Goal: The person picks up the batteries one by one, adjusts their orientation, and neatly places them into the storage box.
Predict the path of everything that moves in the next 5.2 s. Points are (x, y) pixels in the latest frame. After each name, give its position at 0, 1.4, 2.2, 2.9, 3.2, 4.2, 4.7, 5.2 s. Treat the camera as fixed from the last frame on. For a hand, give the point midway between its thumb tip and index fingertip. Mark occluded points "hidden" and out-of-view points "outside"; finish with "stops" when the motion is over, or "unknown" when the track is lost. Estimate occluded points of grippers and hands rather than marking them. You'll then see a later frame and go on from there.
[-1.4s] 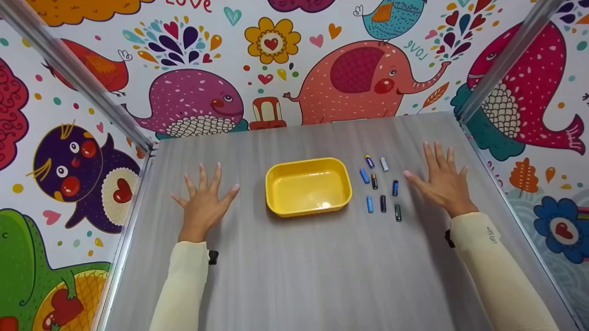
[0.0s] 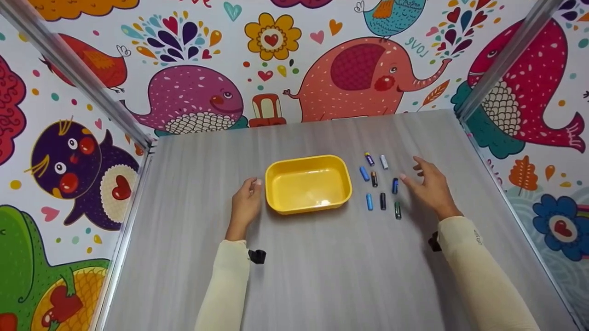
dark blue battery: (395, 186) (395, 186) (395, 185) (396, 185) (396, 185) (386, 171) (367, 167) (346, 166)
right hand: (405, 170) (395, 185) (391, 190) (391, 191) (391, 191) (383, 176) (362, 171) (343, 171)

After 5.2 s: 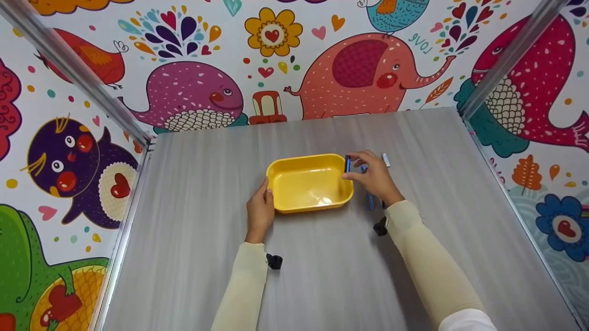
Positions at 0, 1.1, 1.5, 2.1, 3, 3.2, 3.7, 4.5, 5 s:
dark blue battery: (348, 165) (309, 170) (298, 173) (284, 177) (278, 183) (278, 183) (278, 185) stops
right hand: (344, 169) (306, 175) (295, 178) (280, 182) (273, 188) (274, 188) (275, 192) stops

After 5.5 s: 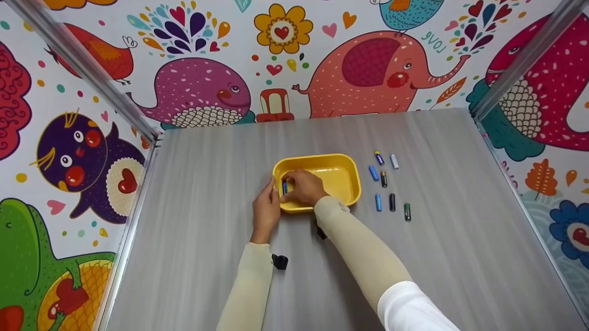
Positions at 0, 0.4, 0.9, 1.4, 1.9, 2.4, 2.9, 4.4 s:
right hand: (281, 193) (281, 192) (286, 186) (301, 169) (331, 158) (368, 156) (380, 173) (378, 201)

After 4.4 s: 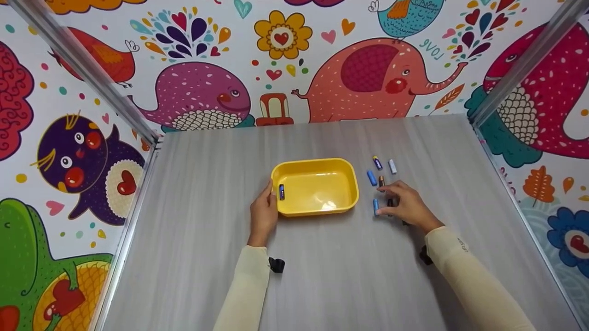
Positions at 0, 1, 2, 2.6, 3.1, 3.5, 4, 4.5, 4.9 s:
light blue battery: (376, 206) (376, 206) (375, 206) (375, 206) (376, 204) (373, 200) (369, 193) (359, 182) (348, 178)
right hand: (376, 205) (373, 209) (372, 212) (372, 213) (372, 212) (370, 207) (366, 199) (356, 188) (346, 183)

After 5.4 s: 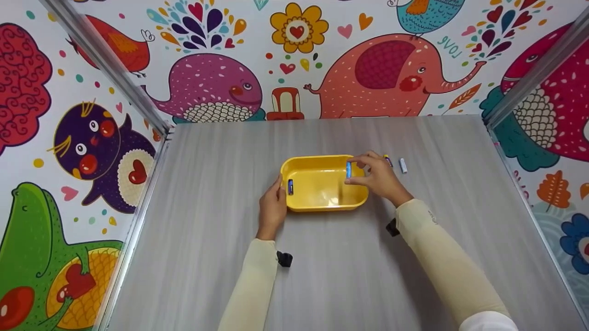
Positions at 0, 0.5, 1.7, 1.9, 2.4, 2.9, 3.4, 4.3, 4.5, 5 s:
light blue battery: (349, 170) (334, 166) (300, 173) (296, 176) (294, 180) (295, 182) stops
right hand: (345, 176) (330, 171) (297, 179) (294, 182) (291, 185) (291, 189) (292, 192) (293, 192) (293, 192) (292, 186)

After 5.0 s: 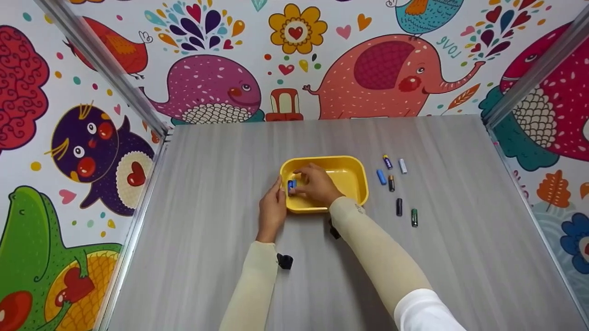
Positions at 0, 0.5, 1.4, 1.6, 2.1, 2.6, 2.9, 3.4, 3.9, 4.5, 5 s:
right hand: (292, 187) (297, 173) (341, 154) (355, 154) (380, 162) (388, 172) (391, 175) (392, 181) (390, 184) (388, 187) (387, 189)

